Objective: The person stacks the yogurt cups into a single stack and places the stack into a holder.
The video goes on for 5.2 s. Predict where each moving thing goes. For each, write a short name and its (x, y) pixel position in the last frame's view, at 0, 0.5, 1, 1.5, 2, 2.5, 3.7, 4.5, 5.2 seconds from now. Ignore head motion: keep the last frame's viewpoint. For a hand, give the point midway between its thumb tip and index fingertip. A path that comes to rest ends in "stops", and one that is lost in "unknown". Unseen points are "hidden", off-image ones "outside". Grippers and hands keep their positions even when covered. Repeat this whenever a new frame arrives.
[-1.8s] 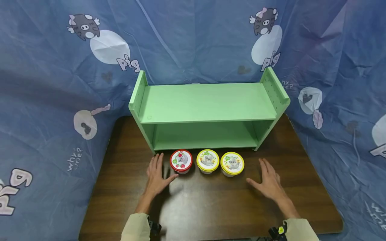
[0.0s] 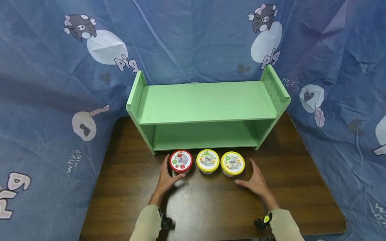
yellow-lidded yogurt cup: (232, 163) (232, 163) (232, 163) (233, 163) (233, 163) (233, 163) (237, 156) (233, 150) (224, 146)
right hand: (239, 166) (236, 166) (233, 165) (231, 164) (229, 164) (230, 164) (233, 158) (229, 152) (221, 148)

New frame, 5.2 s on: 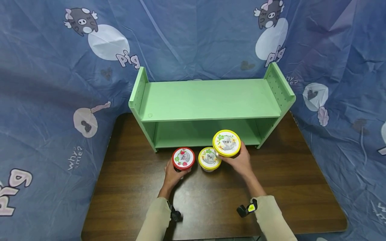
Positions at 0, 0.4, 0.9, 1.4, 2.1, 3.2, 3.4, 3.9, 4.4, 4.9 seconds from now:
red-lidded yogurt cup: (184, 160) (184, 159) (184, 160) (184, 160) (184, 160) (183, 160) (183, 160) (181, 159) (181, 154) (180, 149)
yellow-lidded yogurt cup: (227, 144) (220, 145) (215, 147) (212, 149) stops
left hand: (183, 159) (182, 159) (183, 159) (183, 159) (183, 159) (182, 159) (182, 159) (180, 157) (180, 152) (179, 149)
right hand: (224, 146) (217, 146) (212, 148) (211, 150) stops

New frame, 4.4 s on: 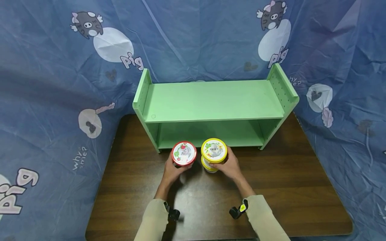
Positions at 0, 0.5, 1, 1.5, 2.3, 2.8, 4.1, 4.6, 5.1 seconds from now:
red-lidded yogurt cup: (184, 155) (183, 150) (183, 146) (188, 144) (199, 141) (205, 141) (214, 143) stops
left hand: (183, 153) (182, 150) (183, 147) (187, 145) (197, 142) (202, 142) (209, 143) (210, 143) (207, 145)

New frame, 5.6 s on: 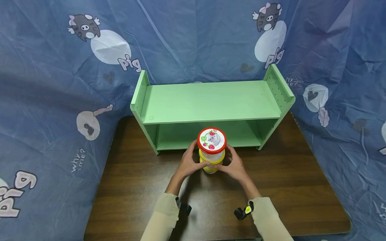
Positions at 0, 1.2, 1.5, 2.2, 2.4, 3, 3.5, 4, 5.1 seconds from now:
left hand: (203, 149) (200, 157) (201, 157) (203, 160) (202, 161) (205, 162) stops
right hand: (216, 153) (228, 148) (230, 145) (236, 139) (237, 137) (247, 127) (255, 120) (262, 113) (276, 105)

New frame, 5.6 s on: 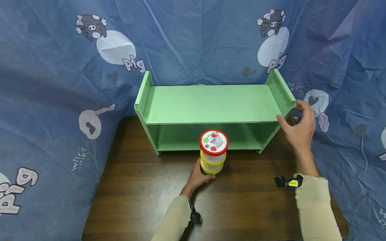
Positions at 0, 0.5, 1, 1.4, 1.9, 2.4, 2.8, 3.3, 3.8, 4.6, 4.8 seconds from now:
red-lidded yogurt cup: (214, 145) (214, 145) (214, 145) (214, 145) (212, 146) (213, 146) (214, 144) (216, 142) (216, 136) (219, 120) (217, 115)
yellow-lidded yogurt cup: (213, 160) (213, 160) (213, 160) (213, 160) (212, 160) (212, 161) (213, 160) (215, 160) (216, 156) (218, 144) (217, 140)
yellow-lidded yogurt cup: (212, 170) (212, 170) (212, 170) (212, 171) (211, 171) (211, 172) (212, 171) (213, 170) (214, 166) (216, 157) (216, 154)
left hand: (207, 164) (208, 164) (208, 163) (209, 163) (208, 164) (208, 165) (208, 163) (210, 161) (211, 158) (213, 151) (213, 148)

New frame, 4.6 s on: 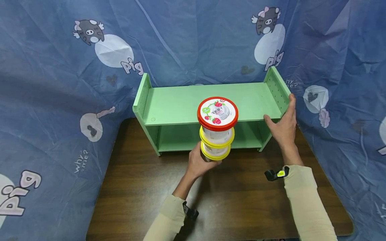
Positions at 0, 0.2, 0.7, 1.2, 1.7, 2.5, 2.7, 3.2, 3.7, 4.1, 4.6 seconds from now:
red-lidded yogurt cup: (217, 119) (215, 115) (214, 102) (212, 89) (211, 76) (206, 58) (207, 56) (207, 55) (209, 52) (210, 51) (211, 49)
yellow-lidded yogurt cup: (217, 143) (216, 139) (216, 129) (214, 120) (212, 107) (209, 92) (209, 90) (209, 87) (210, 83) (211, 82) (211, 79)
yellow-lidded yogurt cup: (215, 156) (215, 153) (215, 146) (213, 137) (212, 127) (209, 113) (209, 110) (209, 107) (209, 103) (211, 101) (210, 98)
left hand: (212, 150) (212, 147) (212, 141) (211, 133) (209, 123) (207, 111) (207, 109) (207, 107) (207, 103) (208, 102) (208, 99)

